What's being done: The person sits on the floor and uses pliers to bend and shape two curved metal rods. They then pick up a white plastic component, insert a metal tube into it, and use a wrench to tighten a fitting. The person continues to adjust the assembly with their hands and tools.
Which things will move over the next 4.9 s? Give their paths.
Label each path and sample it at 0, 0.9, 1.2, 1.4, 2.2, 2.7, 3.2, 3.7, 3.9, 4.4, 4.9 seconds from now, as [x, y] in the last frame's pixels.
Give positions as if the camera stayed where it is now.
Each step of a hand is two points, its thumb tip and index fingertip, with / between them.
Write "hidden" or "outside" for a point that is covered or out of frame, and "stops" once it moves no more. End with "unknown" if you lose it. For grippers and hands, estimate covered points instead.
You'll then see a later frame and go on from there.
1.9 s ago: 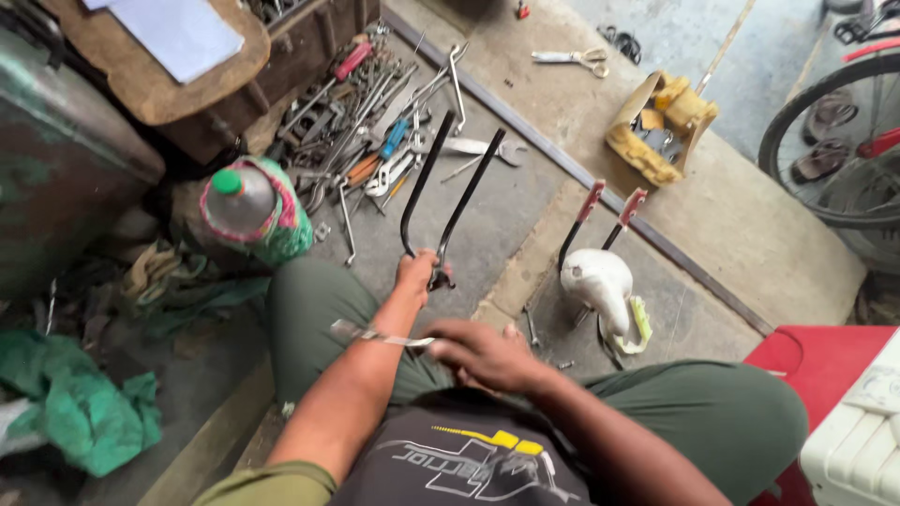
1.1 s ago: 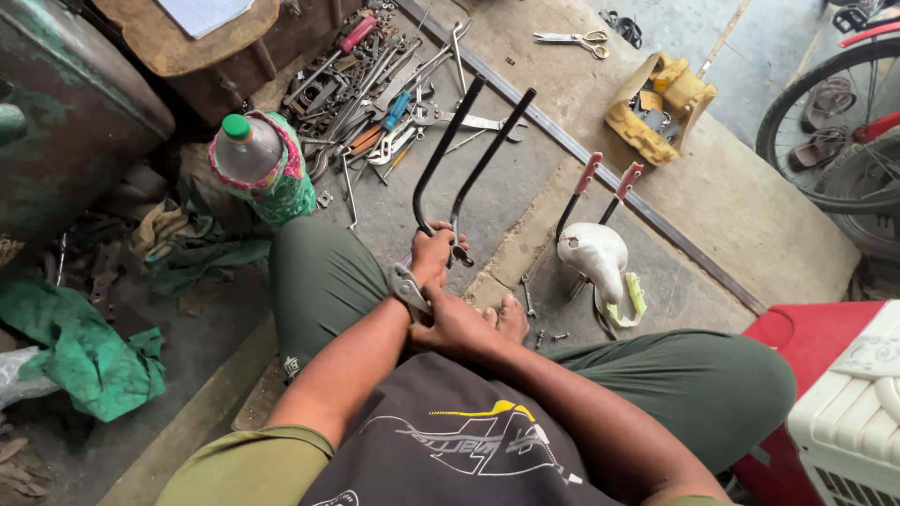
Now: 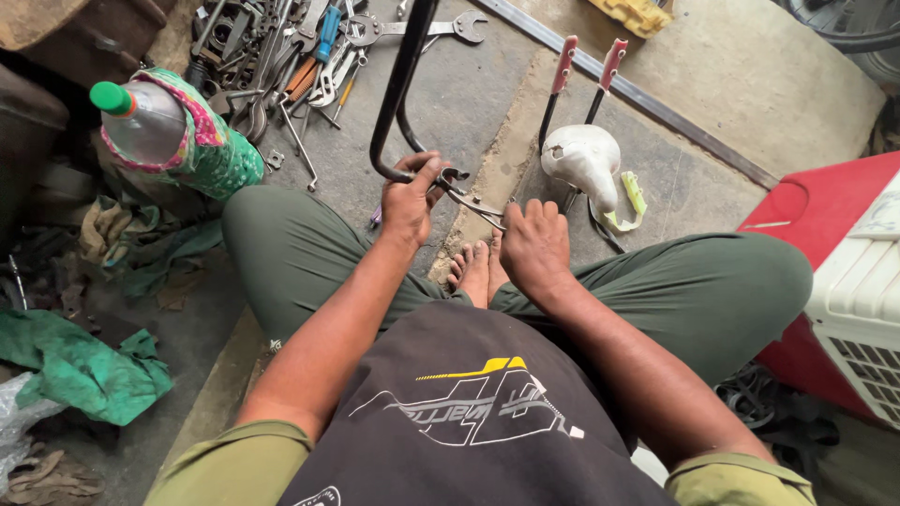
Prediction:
black U-shaped metal tube frame: [404, 98] [306, 186] [224, 267] [200, 294] [193, 236] [199, 255] [200, 347] [190, 345] [194, 341] [198, 339] [238, 301]
silver slip-joint pliers: [481, 211] [435, 287] [427, 297] [404, 299] [383, 262] [385, 265] [395, 257] [386, 235] [389, 232] [382, 233] [397, 249]
left hand: [436, 162]/[433, 157] [332, 197]/[309, 212] [270, 281]/[277, 307] [217, 286]/[224, 312] [206, 228]/[209, 261] [197, 250]/[205, 275] [220, 352]/[227, 350] [232, 346]/[212, 325] [239, 340]/[238, 330] [245, 341]/[255, 338] [268, 277]/[262, 267]
right hand: [506, 232]/[512, 220] [466, 279]/[460, 257] [464, 269]/[461, 261] [439, 279]/[437, 270] [402, 256]/[411, 238] [407, 255]/[393, 244] [431, 250]/[395, 234] [418, 209]/[383, 196] [424, 209]/[379, 196] [408, 217]/[378, 200] [415, 228]/[423, 215]

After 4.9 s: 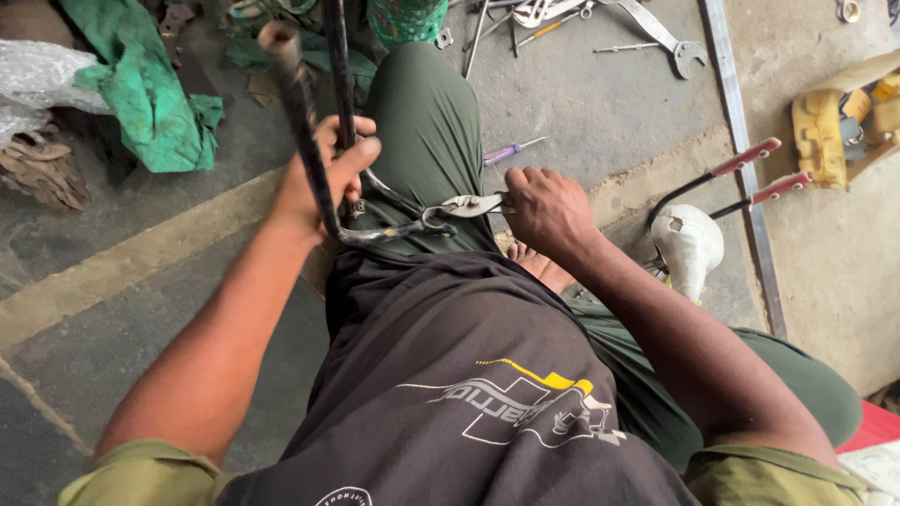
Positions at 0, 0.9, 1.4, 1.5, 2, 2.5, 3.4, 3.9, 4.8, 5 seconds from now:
black U-shaped metal tube frame: [330, 148] [428, 196] [407, 245] [380, 255] [373, 244] [333, 263] [321, 204] [333, 194] [479, 199] [498, 221]
silver slip-joint pliers: [478, 205] [517, 201] [559, 190] [555, 208] [563, 226] [491, 224] [464, 200] [465, 192] [576, 215] [649, 199]
left hand: [374, 148]/[370, 134] [459, 150]/[433, 166] [387, 209]/[424, 198] [418, 200]/[418, 187] [425, 177]/[414, 155] [369, 198]/[377, 179] [359, 164]/[376, 141] [359, 169]/[376, 138] [467, 242]/[527, 154] [480, 263]/[547, 178]
right hand: [508, 200]/[523, 195] [534, 183]/[559, 196] [581, 214]/[617, 194] [586, 226]/[611, 206] [589, 259]/[593, 247] [500, 242]/[530, 237] [491, 211]/[494, 214] [483, 193]/[494, 195] [593, 178]/[626, 167] [656, 178]/[667, 153]

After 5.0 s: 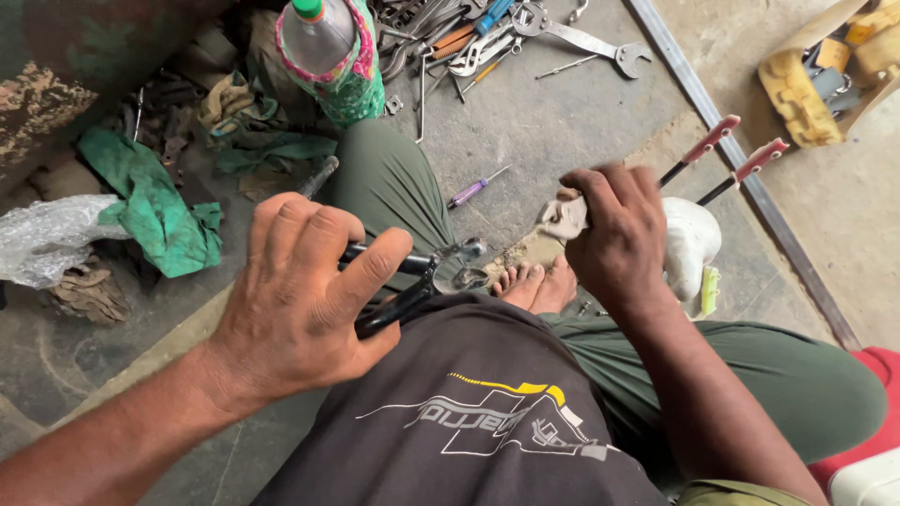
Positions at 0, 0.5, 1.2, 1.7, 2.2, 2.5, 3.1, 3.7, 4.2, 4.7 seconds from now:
black U-shaped metal tube frame: [387, 281] [411, 298] [401, 294] [388, 278] [387, 284] [380, 298] [397, 306] [392, 298] [387, 287] [380, 277]
silver slip-joint pliers: [567, 218] [543, 232] [536, 225] [521, 226] [559, 208] [575, 227] [541, 240] [521, 240] [515, 238] [515, 234]
left hand: [394, 319]/[407, 238] [425, 343]/[429, 245] [423, 319]/[406, 241] [412, 309]/[389, 228] [402, 315]/[392, 233] [399, 327]/[390, 246] [414, 337]/[404, 260] [415, 332]/[396, 250] [414, 320]/[390, 237] [404, 299]/[396, 223]
right hand: [570, 196]/[567, 173] [589, 207]/[579, 136] [544, 179]/[606, 202] [542, 178]/[588, 210] [573, 182]/[593, 161] [593, 233]/[571, 174] [598, 231]/[587, 150] [524, 204]/[585, 227] [523, 205]/[567, 228] [528, 201]/[562, 229]

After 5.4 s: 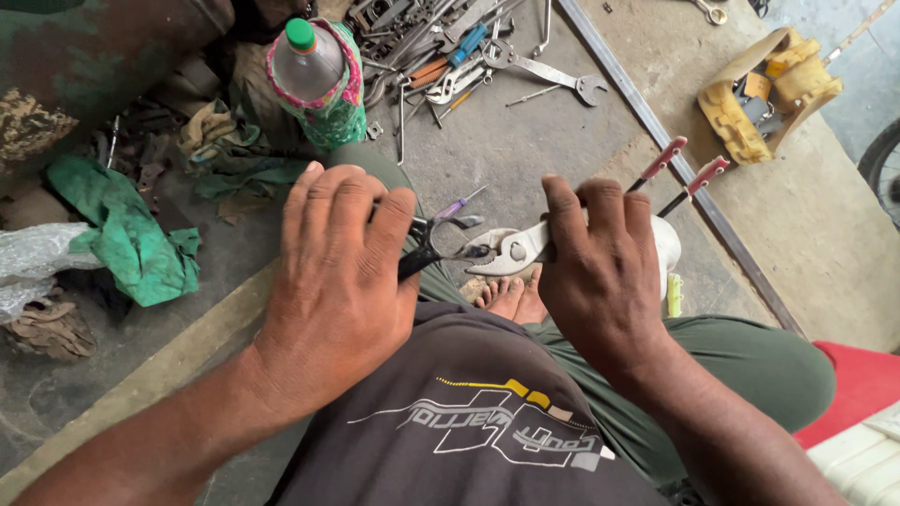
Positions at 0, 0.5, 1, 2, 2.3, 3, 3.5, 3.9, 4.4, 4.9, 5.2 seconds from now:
black U-shaped metal tube frame: [411, 245] [419, 251] [425, 260] [430, 264] [428, 262] [430, 277] [516, 228] [523, 217] [544, 185] [577, 190] [545, 199]
silver slip-joint pliers: [517, 250] [524, 256] [530, 260] [527, 224] [519, 228] [572, 186] [532, 250] [498, 228] stops
left hand: [411, 260]/[406, 190] [413, 268]/[436, 202] [411, 286]/[444, 209] [415, 284]/[429, 211] [413, 283]/[426, 211] [450, 304]/[431, 220] [547, 238]/[513, 216] [542, 229]/[523, 207] [515, 277]/[530, 259] [513, 218]/[511, 162] [541, 94]/[545, 95]
right hand: [560, 236]/[553, 180] [529, 223]/[595, 241] [529, 216]/[593, 231] [567, 217]/[564, 156] [543, 199]/[580, 204] [585, 142]/[592, 127] [548, 263]/[548, 262] [526, 233]/[537, 224] [617, 144]/[579, 150] [651, 155]/[617, 175] [589, 186]/[576, 179]

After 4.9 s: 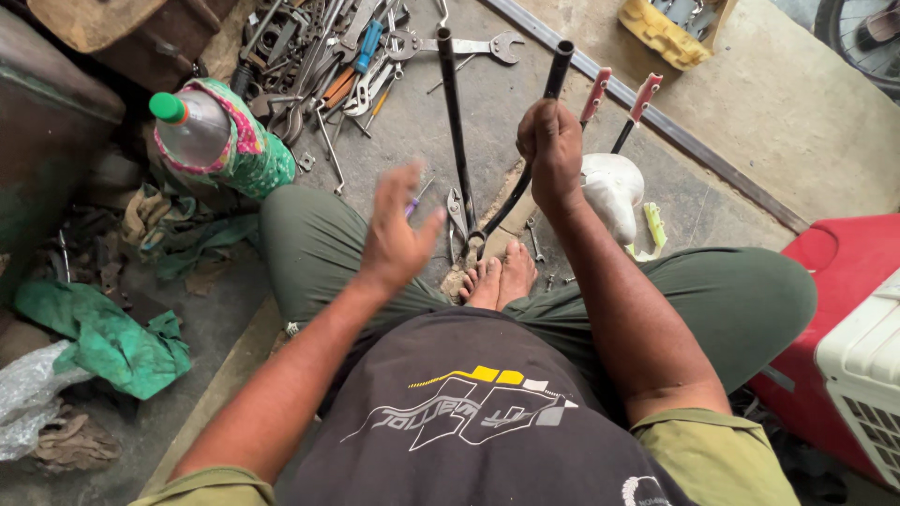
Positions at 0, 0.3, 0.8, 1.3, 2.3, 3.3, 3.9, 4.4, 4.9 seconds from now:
black U-shaped metal tube frame: [495, 162] [456, 185] [451, 204] [481, 187] [471, 191] [477, 177] [483, 173] stops
bunch of small metal bolts: [557, 281] [557, 281] [557, 281] [557, 281] [557, 281] [555, 282] [498, 239] [442, 197] [402, 175]
left hand: [441, 210]/[419, 158] [409, 87]/[421, 84] [461, 85]/[451, 84] [431, 232]/[421, 222] [468, 253]/[458, 232] [467, 234]/[451, 219] [454, 224]/[454, 200] [447, 169]/[449, 183] [383, 142]/[381, 144]
right hand: [550, 106]/[531, 134] [487, 162]/[480, 156] [435, 223]/[438, 230] [474, 235]/[486, 215] [604, 292]/[609, 290] [566, 272]/[575, 270] [549, 271]/[550, 265] [490, 198]/[500, 177] [506, 318]/[508, 305]

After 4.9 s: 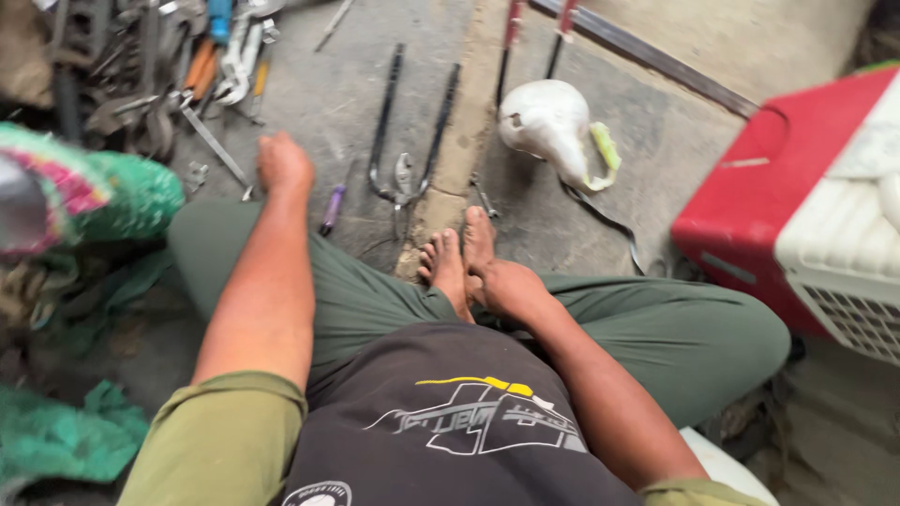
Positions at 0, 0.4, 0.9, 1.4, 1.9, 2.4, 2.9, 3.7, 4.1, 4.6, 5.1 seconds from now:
black U-shaped metal tube frame: [411, 138] [411, 138] [410, 140] [536, 155] [739, 139] [683, 147] [683, 147] [683, 147] hidden hidden hidden
light green bent plastic strip: [605, 155] [605, 155] [605, 155] [605, 155] [605, 155] [597, 146] [652, 88] [230, 290] [250, 456] [319, 485] hidden
bunch of small metal bolts: [320, 164] [282, 150] [282, 150] [282, 150] [282, 150] [282, 150] [282, 150] [282, 150] [282, 150] hidden hidden
left hand: [284, 130]/[284, 130] [332, 159]/[331, 135] [421, 200]/[410, 189] [485, 268]/[492, 242] [445, 265]/[443, 253] [438, 250]/[429, 244] [450, 212]/[446, 192] [212, 294]/[214, 281] [229, 457]/[222, 453] [302, 491]/[301, 474] outside
right hand: [475, 291]/[474, 276] [467, 274]/[471, 263] [463, 266]/[466, 256] [529, 192]/[528, 174] [709, 128]/[711, 135] [580, 141]/[621, 106] [650, 85]/[666, 72] [520, 181]/[525, 145] [515, 134]/[520, 115] unknown

